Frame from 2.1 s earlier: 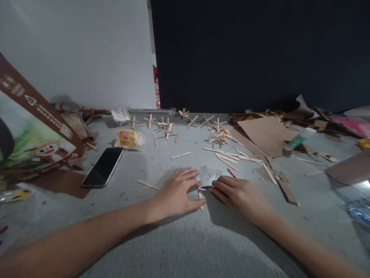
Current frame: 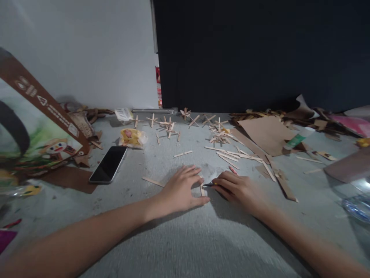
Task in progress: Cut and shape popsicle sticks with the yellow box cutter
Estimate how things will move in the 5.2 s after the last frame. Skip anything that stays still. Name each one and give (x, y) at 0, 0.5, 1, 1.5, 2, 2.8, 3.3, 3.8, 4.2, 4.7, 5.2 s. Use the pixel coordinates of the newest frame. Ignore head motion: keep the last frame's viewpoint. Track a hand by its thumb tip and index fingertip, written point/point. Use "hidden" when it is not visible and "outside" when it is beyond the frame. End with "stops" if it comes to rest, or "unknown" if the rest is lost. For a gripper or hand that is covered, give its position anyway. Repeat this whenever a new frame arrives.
left hand: (211, 203)/(205, 186) (210, 202)/(205, 186) (211, 202)/(205, 186) (210, 202)/(205, 186) (208, 201)/(205, 186) (207, 200)/(206, 178) (206, 198)/(208, 176) (208, 199)/(207, 179) stops
right hand: (214, 186)/(212, 185) (213, 187)/(211, 188) (213, 186)/(211, 188) (213, 187)/(212, 189) (213, 187)/(213, 189) (213, 188)/(212, 190) (217, 191)/(213, 191) (216, 185)/(214, 189) (212, 185)/(216, 183) (213, 187)/(217, 186) (214, 189)/(218, 192)

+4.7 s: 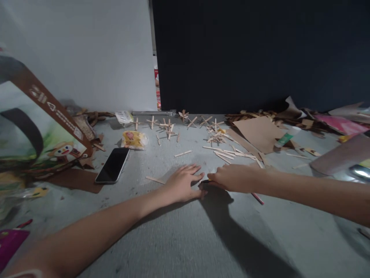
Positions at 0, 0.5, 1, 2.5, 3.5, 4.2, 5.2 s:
yellow and black box cutter: (213, 181) (216, 182) (215, 183) (225, 173) (231, 173) (228, 177) hidden
wooden popsicle stick: (200, 186) (201, 186) (200, 186) (195, 170) (209, 174) (207, 172) (192, 163)
left hand: (207, 196)/(205, 177) (207, 194)/(206, 177) (206, 194)/(204, 176) (191, 171)/(194, 177) (203, 175)/(207, 177) (204, 168)/(202, 168) (203, 171)/(199, 178)
right hand: (212, 183)/(215, 183) (212, 185)/(216, 188) (212, 185)/(216, 188) (218, 172)/(222, 183) (220, 167)/(222, 180) (214, 174)/(222, 183) unknown

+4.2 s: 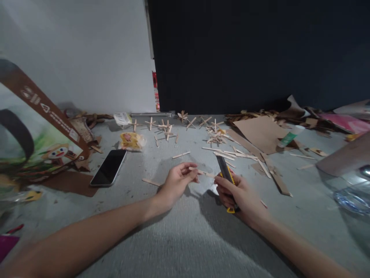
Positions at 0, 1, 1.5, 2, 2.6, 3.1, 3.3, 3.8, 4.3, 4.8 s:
yellow and black box cutter: (227, 179) hidden hidden (211, 219) (213, 179) (213, 179) (212, 180) (210, 182) (212, 183) (216, 179)
wooden popsicle stick: (205, 174) (190, 165) (190, 164) (190, 164) (192, 166) stops
left hand: (202, 170)/(200, 170) (201, 174)/(198, 180) (198, 175)/(197, 179) (202, 172)/(199, 175) (196, 172)/(196, 180) (196, 173)/(199, 175) (195, 175)/(198, 177) (195, 177)/(199, 179) (196, 179)/(199, 182) (200, 170)/(196, 171)

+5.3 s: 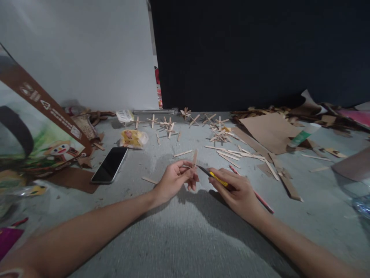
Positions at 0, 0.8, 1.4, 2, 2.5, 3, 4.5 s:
wooden popsicle stick: (194, 163) (194, 165) (196, 167) (195, 165) (203, 184) (198, 183) (199, 182)
left hand: (199, 168)/(194, 170) (198, 166)/(196, 175) (201, 171)/(196, 181) (199, 167)/(193, 172) (204, 192)/(200, 192) (205, 193)/(206, 180) (206, 195)/(204, 176)
right hand: (211, 179)/(203, 175) (211, 180)/(201, 171) (211, 180)/(200, 170) (215, 176)/(208, 170) (207, 173)/(209, 180) (218, 178)/(214, 183) (212, 178)/(211, 183)

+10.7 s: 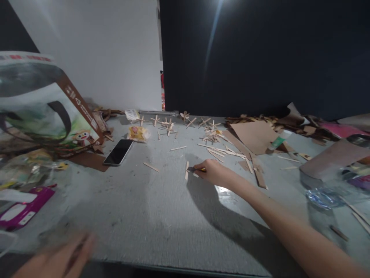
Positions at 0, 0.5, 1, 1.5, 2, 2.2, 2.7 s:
yellow and black box cutter: (200, 170) (198, 167) (196, 167) (196, 166) (193, 166) (192, 165) (193, 170)
wooden popsicle stick: (187, 171) (187, 172) (186, 171) (185, 170) (183, 166) stops

